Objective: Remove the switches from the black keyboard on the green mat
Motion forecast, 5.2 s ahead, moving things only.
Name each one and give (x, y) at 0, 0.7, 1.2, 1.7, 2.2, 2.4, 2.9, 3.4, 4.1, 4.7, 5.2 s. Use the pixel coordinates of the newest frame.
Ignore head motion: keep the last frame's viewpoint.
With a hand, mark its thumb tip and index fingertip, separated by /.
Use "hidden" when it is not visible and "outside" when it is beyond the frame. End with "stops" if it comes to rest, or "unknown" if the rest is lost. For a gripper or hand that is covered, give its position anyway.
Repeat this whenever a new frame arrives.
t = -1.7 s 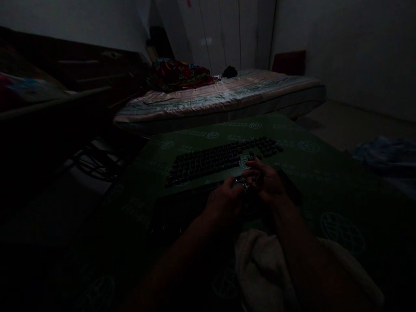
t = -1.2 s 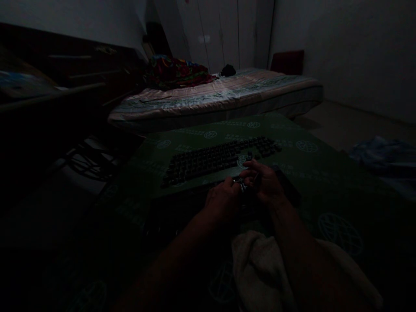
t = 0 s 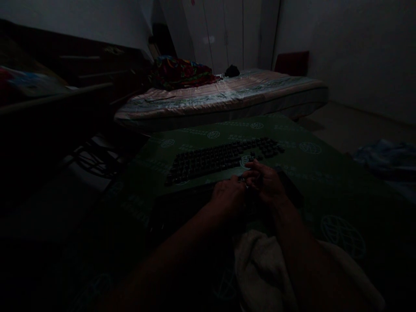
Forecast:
left hand: (245, 197)/(244, 191) (239, 199)/(239, 195) (235, 196)/(238, 190) (244, 194)/(243, 191) (239, 193)/(238, 192) (250, 201)/(250, 195) (242, 203)/(243, 197) (236, 204)/(239, 198) (252, 216)/(253, 210) (250, 210)/(251, 203) (241, 188)/(240, 185)
right hand: (254, 160)/(248, 165) (254, 160)/(248, 165) (253, 160)/(248, 165) (254, 160)/(249, 165) (255, 159)/(249, 165) (256, 159)/(251, 165) (258, 158)/(251, 164) (269, 156)/(258, 160) stops

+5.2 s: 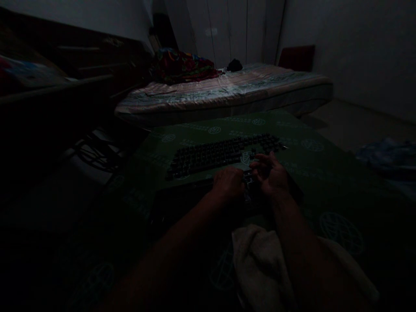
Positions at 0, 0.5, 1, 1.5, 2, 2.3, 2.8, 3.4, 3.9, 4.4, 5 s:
small blue tool: hidden hidden hidden (222, 200) (218, 193) (234, 192) (231, 192) hidden hidden hidden (180, 207)
left hand: (241, 183)/(240, 181) (242, 187)/(242, 184) (248, 208)/(249, 202) (215, 210)/(218, 206) (212, 203)/(217, 198) (227, 204)/(232, 197) (221, 205)/(227, 198) (221, 198)/(225, 193) (156, 210)/(161, 206) (206, 207)/(207, 202) (174, 213)/(177, 208)
right hand: (271, 151)/(259, 157) (271, 152)/(258, 157) (271, 152)/(259, 157) (270, 153)/(257, 158) (270, 153)/(257, 158) (270, 154)/(257, 159) (269, 152)/(256, 160) (268, 155)/(256, 161) (268, 156)/(256, 162) (268, 160)/(255, 164) (268, 160)/(254, 164)

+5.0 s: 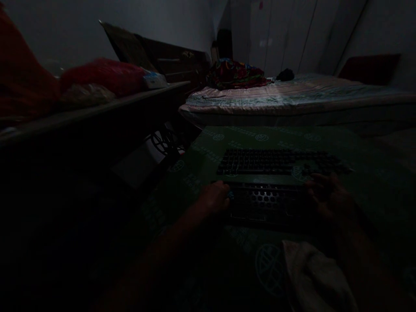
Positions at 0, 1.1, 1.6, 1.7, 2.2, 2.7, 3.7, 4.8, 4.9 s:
small blue tool: (230, 196) (258, 195) (258, 201) (257, 201) (255, 201) (252, 201) (239, 201) (242, 201) (236, 202)
thin black metal-tipped tool: (330, 179) (327, 177) (325, 178) (314, 181) (278, 192) (275, 193) (263, 197) (262, 200) (257, 200)
left hand: (226, 200)/(226, 196) (246, 199)/(252, 196) (254, 204)/(252, 202) (253, 205)/(253, 202) (251, 205)/(251, 201) (249, 205)/(250, 202) (236, 203)/(237, 201) (237, 205)/(237, 203) (232, 205)/(231, 203)
right hand: (331, 176)/(315, 176) (329, 173)/(312, 175) (339, 166)/(306, 172) (326, 167)/(295, 178) (271, 191)/(268, 190) (270, 196)/(268, 194) (261, 202)/(255, 200) (260, 202)/(255, 203) (257, 204)/(249, 203)

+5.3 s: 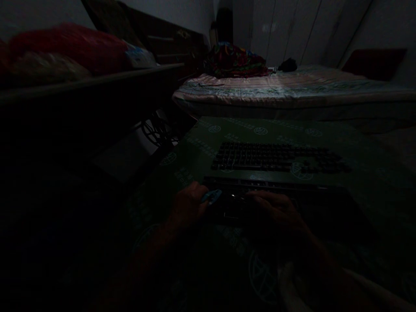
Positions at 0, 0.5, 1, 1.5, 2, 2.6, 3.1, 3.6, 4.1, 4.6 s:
small blue tool: (211, 197) (229, 199) (230, 197) (227, 198) (222, 201) (224, 199) (228, 200) (225, 199) (220, 201) (217, 204)
thin black metal-tipped tool: (252, 198) (255, 197) hidden hidden hidden hidden (256, 197) (248, 199) (243, 194) (238, 195)
left hand: (206, 200)/(207, 198) (222, 205)/(226, 200) (227, 200)/(228, 195) (225, 202)/(225, 198) (219, 203)/(217, 200) (224, 205)/(220, 199) (226, 206)/(226, 202) (223, 206)/(223, 203) (220, 208)/(220, 205) (215, 209)/(219, 206)
right hand: (254, 200)/(246, 198) (254, 200)/(249, 198) (253, 207)/(245, 202) (252, 208)/(243, 204) (247, 213)/(235, 208) (246, 210)/(236, 206) (258, 201)/(251, 200) (247, 205)/(240, 203) (241, 196)/(238, 198) (238, 197)/(234, 198)

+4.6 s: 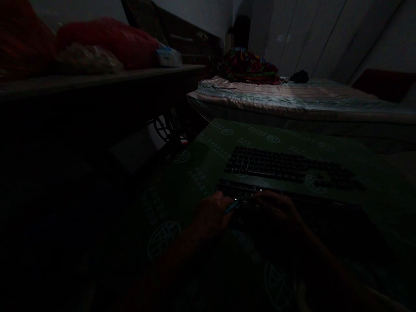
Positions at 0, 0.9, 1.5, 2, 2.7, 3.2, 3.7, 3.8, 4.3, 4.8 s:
small blue tool: (232, 206) (234, 204) (243, 208) (241, 213) (241, 208) (235, 216) (235, 211) (234, 206) (232, 210) (231, 212)
left hand: (231, 211)/(233, 208) (233, 208)/(233, 206) (241, 214)/(240, 212) (241, 218)/(240, 216) (240, 213)/(238, 213) (235, 218)/(233, 218) (234, 214)/(233, 214) (235, 210)/(233, 210) (234, 213)/(232, 213) (230, 217)/(229, 218)
right hand: (257, 201)/(252, 202) (259, 204)/(252, 203) (265, 204)/(258, 205) (264, 206)/(258, 208) (266, 206)/(257, 206) (262, 209)/(255, 210) (262, 208)/(254, 208) (261, 208)/(253, 207) (256, 209)/(248, 208) (256, 210)/(248, 211)

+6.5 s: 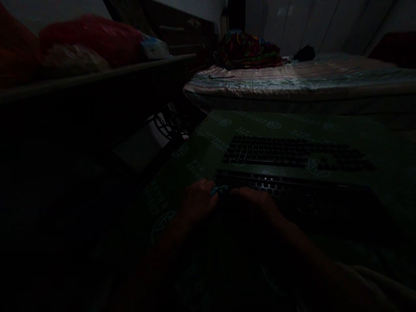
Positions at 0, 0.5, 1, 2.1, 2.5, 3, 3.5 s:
small blue tool: (218, 190) (216, 197) (218, 186) (224, 181) (222, 182) (223, 184) (231, 185)
left hand: (216, 193)/(213, 194) (215, 199)/(212, 201) (217, 187)/(213, 187) (222, 183)/(219, 181) (219, 188)/(218, 185) (222, 186)/(219, 183) (228, 190)/(225, 186)
right hand: (239, 203)/(227, 197) (236, 203)/(227, 199) (239, 198)/(227, 190) (241, 190)/(232, 188) (241, 189)/(233, 188) (244, 188)/(236, 188) (252, 185)/(245, 186)

